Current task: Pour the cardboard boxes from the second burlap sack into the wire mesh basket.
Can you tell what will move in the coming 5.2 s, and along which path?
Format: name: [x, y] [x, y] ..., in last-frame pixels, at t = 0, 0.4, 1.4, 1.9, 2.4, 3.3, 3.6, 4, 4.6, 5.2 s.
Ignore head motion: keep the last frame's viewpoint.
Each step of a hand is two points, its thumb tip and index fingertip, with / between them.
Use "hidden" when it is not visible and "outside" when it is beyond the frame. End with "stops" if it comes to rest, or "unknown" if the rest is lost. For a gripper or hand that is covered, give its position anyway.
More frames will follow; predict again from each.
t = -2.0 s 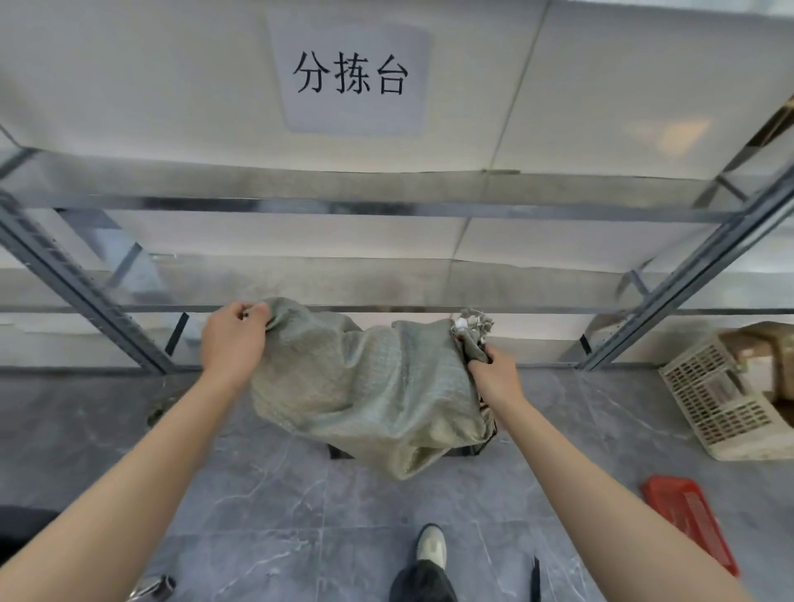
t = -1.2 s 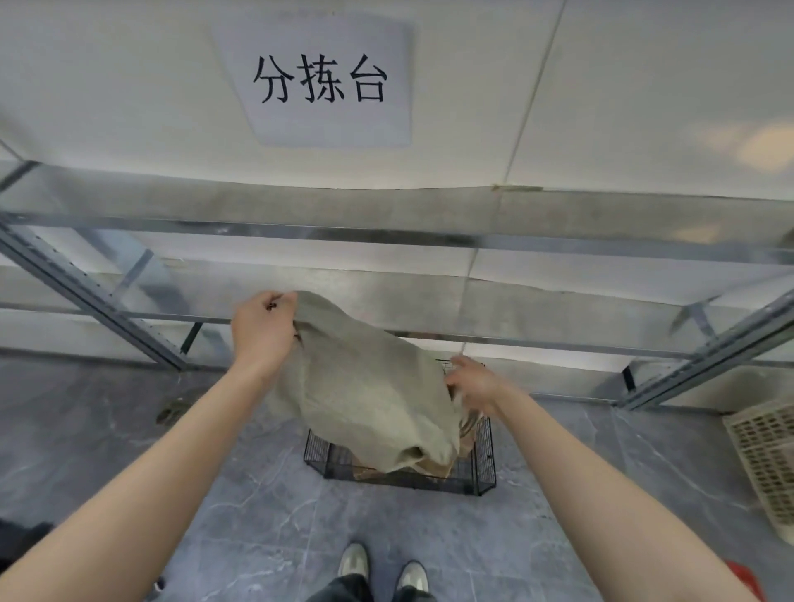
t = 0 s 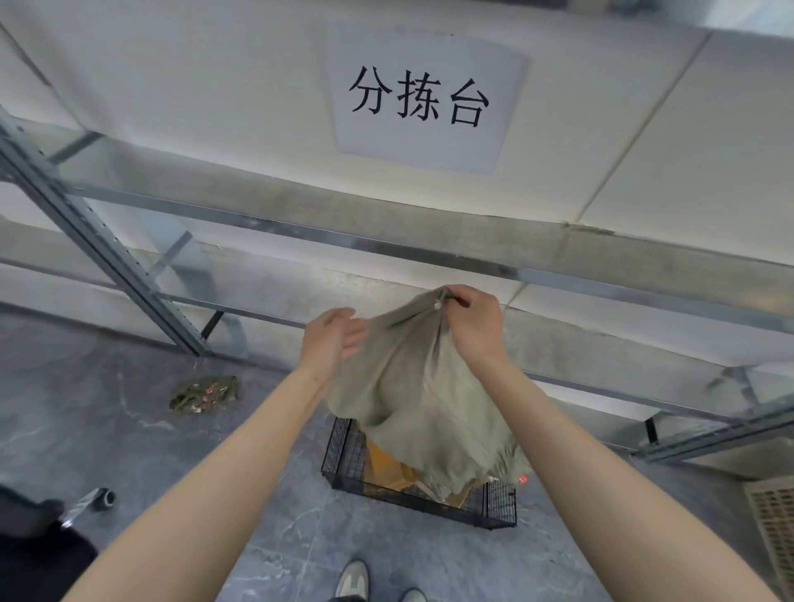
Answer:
gray-green woven sack: [422, 397] [400, 381] [479, 296] [496, 303] [521, 217] [472, 291] [461, 313] [449, 342] [444, 338] [473, 329]
left hand: [347, 316]/[356, 312] [307, 377]/[298, 359] [344, 164]/[351, 169] [359, 189]/[364, 198] [350, 46]/[356, 63] [331, 127]/[307, 151] [318, 158]/[312, 157] [313, 172]/[308, 169] [491, 193]/[493, 211] [419, 158]/[449, 155]
right hand: [454, 305]/[431, 300] [475, 281]/[460, 274] [716, 232]/[697, 219] [703, 255]/[691, 255] outside/[783, 166] [747, 226]/[728, 200] [688, 234]/[676, 236] [674, 249]/[668, 257] [517, 201]/[532, 237] [560, 177]/[558, 149]

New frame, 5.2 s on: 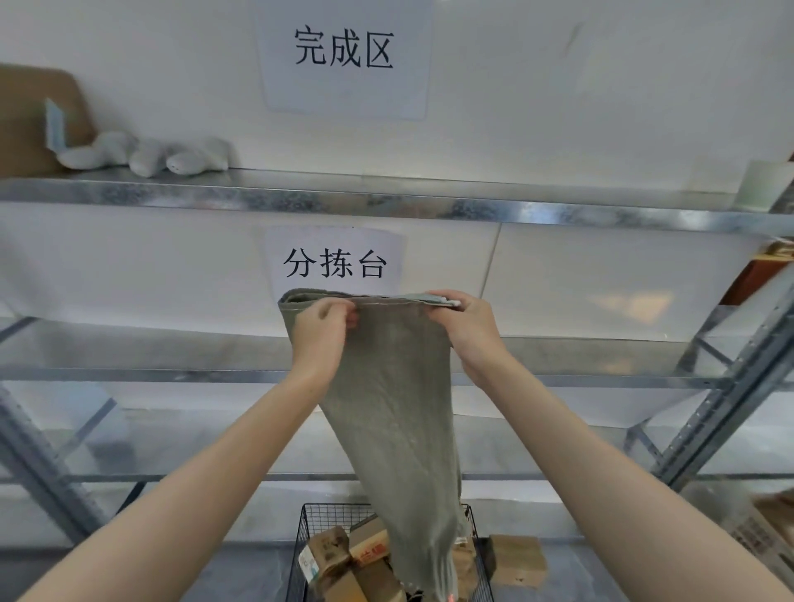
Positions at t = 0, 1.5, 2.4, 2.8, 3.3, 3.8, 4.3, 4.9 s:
gray-green woven sack: [395, 416] [408, 414] [382, 456] [391, 437] [382, 440] [408, 451] [404, 430] [403, 437]
left hand: [340, 310]/[359, 307] [334, 341]/[339, 346] [328, 339]/[340, 336] [332, 359]/[349, 333] [317, 342]/[308, 328] [317, 339]/[324, 339] [325, 354]/[319, 356] [317, 325]/[314, 334]
right hand: [425, 310]/[417, 297] [469, 337]/[455, 337] [470, 381]/[461, 353] [466, 356]/[463, 351] [459, 388]/[446, 374] [463, 351]/[475, 350] [468, 359]/[465, 360] [458, 345]/[451, 339]

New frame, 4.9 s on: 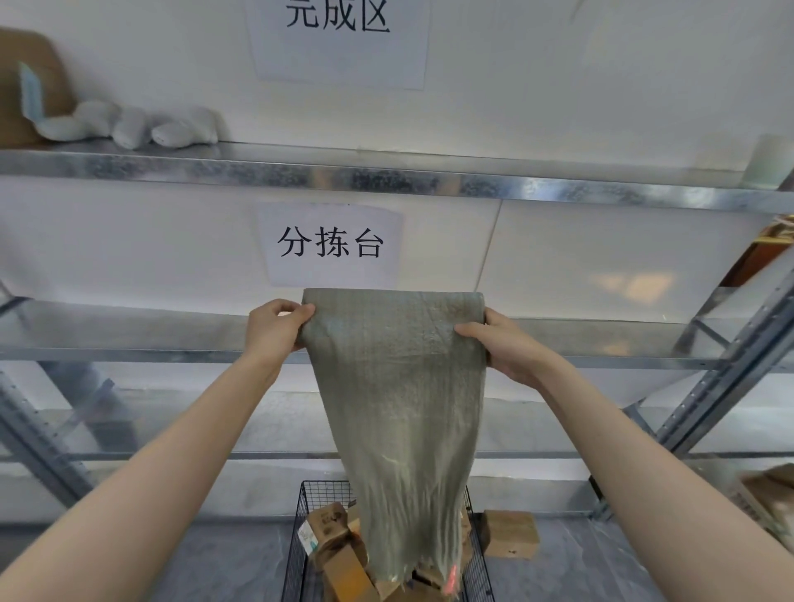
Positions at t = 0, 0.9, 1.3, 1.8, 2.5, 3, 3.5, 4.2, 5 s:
gray-green woven sack: [399, 416] [410, 394] [400, 408] [396, 411] [395, 406] [395, 408] [395, 396] [392, 409] [396, 399]
left hand: [312, 303]/[309, 312] [321, 321]/[337, 311] [339, 346]/[336, 325] [324, 316]/[312, 316] [321, 330]/[313, 302] [333, 351]/[323, 329] [326, 310]/[328, 309] [324, 360]/[322, 325] [341, 353]/[342, 314]
right hand: [456, 324]/[448, 318] [476, 319]/[484, 308] [469, 350]/[459, 321] [455, 321]/[451, 323] [467, 326]/[478, 302] [456, 351]/[455, 321] [461, 326]/[457, 318] [468, 348]/[460, 326] [458, 358]/[453, 323]

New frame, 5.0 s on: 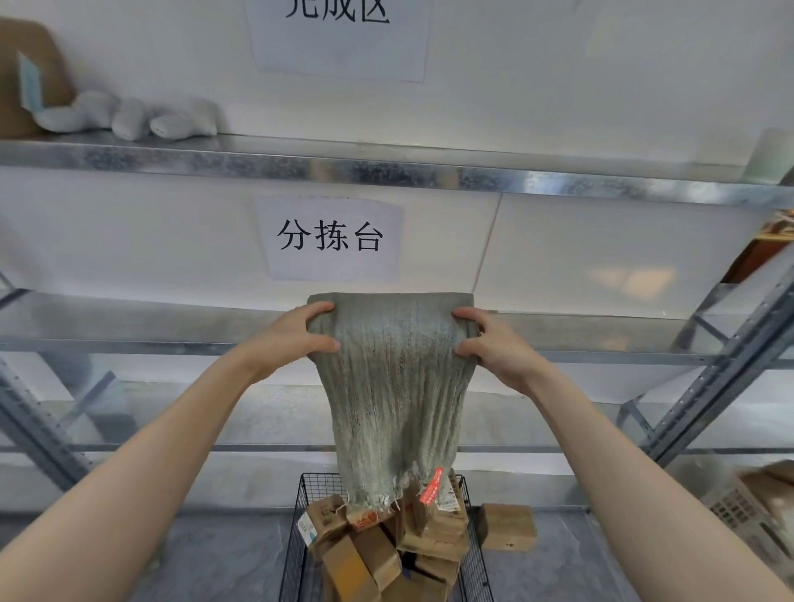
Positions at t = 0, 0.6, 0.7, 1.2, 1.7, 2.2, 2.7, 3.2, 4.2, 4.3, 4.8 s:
gray-green woven sack: [393, 391] [384, 359] [387, 357] [389, 369] [399, 369] [405, 371] [398, 357] [394, 368] [301, 378] [284, 395] [180, 451]
left hand: [338, 344]/[340, 307] [313, 345]/[320, 340] [319, 341]/[309, 340] [327, 298]/[304, 306] [333, 326]/[338, 327] [341, 351]/[343, 344] [315, 331]/[305, 325] [349, 349]/[341, 314] [214, 358]/[206, 357] [190, 369]/[168, 362] [16, 488]/[32, 473]
right hand: [455, 351]/[451, 316] [467, 347]/[462, 351] [469, 340]/[474, 346] [469, 314]/[476, 318] [460, 329]/[457, 331] [463, 329]/[461, 328] [479, 336]/[488, 323] [441, 355]/[454, 315] [367, 325]/[370, 329] [350, 349]/[356, 346] [271, 387]/[273, 363]

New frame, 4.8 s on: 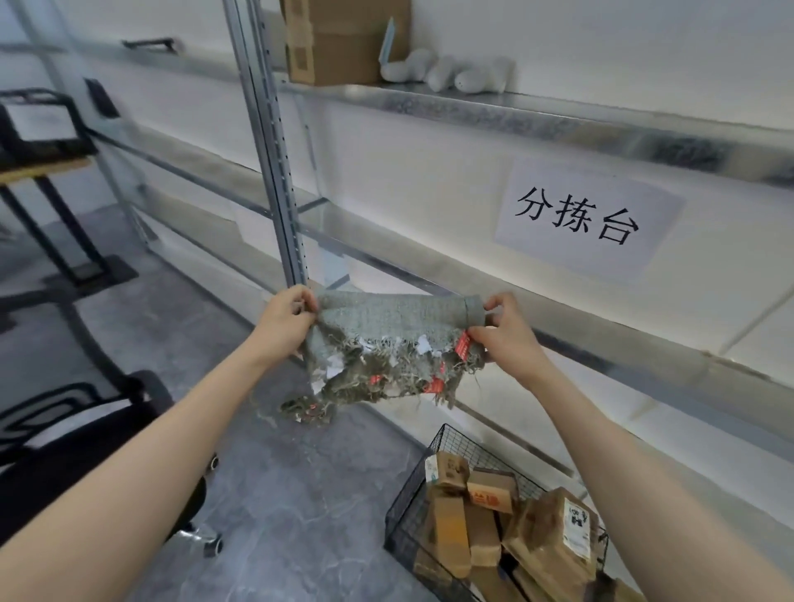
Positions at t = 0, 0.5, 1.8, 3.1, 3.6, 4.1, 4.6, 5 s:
gray-green woven sack: [395, 344] [316, 324] [288, 316] [311, 453] [308, 441] stops
left hand: [308, 317]/[318, 311] [256, 306]/[247, 292] [246, 296]/[243, 278] [286, 435]/[285, 429] [287, 416]/[286, 419] [294, 342]/[295, 349] [360, 302]/[366, 303] [438, 332]/[447, 335]
right hand: [474, 330]/[483, 310] [384, 299]/[356, 276] [314, 293]/[311, 276] [329, 429]/[329, 421] [325, 415]/[326, 407] [331, 343]/[336, 341] [396, 317]/[402, 316] [486, 380]/[496, 378]

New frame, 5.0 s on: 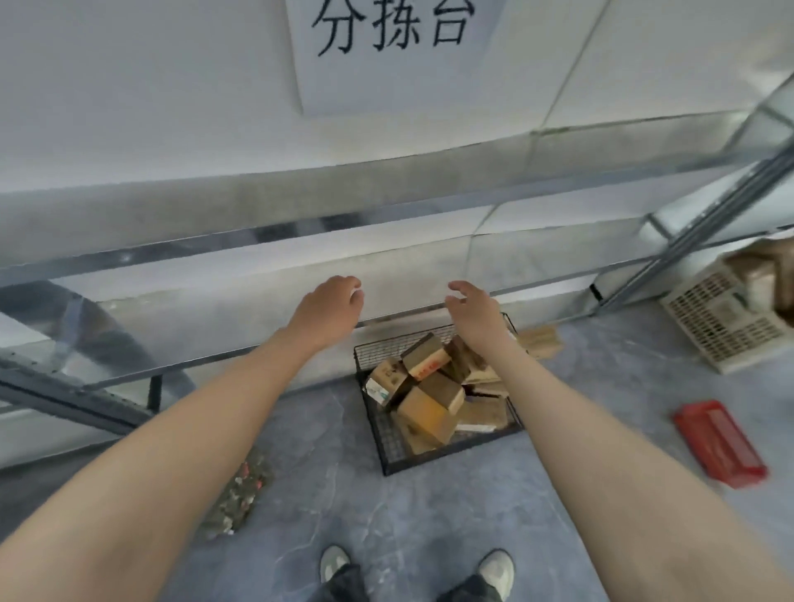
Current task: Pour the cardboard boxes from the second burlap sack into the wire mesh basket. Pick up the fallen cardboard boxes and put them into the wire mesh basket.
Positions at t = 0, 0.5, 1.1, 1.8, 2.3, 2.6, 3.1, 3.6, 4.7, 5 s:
small taped cardboard box: [538, 343] [538, 343] [538, 343] [538, 343] [540, 340] [534, 341] [580, 334] [594, 326] [483, 390] [518, 392]
left hand: [358, 286]/[359, 280] [596, 299]/[588, 312] [617, 287]/[604, 289] [576, 313]/[575, 322] [532, 338]/[524, 336] [524, 340]/[521, 337] [569, 328]/[565, 319] [583, 325]/[576, 313] [475, 402]/[468, 387] [509, 401]/[500, 398]
right hand: [451, 294]/[448, 282] [713, 356]/[699, 340] [708, 337]/[697, 330] [619, 328]/[612, 325] [567, 337]/[562, 334] [558, 343]/[551, 334] [609, 340]/[601, 327] [630, 329]/[619, 317] [519, 393]/[506, 384] [544, 408]/[536, 397]

